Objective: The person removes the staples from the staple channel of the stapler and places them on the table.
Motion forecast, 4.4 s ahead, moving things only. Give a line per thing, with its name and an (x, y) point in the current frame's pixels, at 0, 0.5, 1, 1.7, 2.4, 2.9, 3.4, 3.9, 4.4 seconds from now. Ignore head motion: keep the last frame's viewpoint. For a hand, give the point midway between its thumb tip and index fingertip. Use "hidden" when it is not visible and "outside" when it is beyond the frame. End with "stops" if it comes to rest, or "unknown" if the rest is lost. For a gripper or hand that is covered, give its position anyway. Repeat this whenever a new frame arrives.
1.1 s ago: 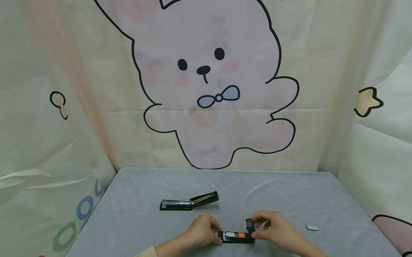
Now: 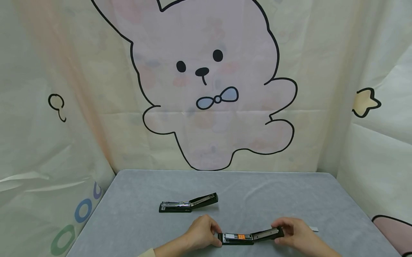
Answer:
right hand: (277, 236) (281, 240) (283, 238) (266, 230) (240, 244) (237, 241) (237, 239) (234, 238) (242, 234)

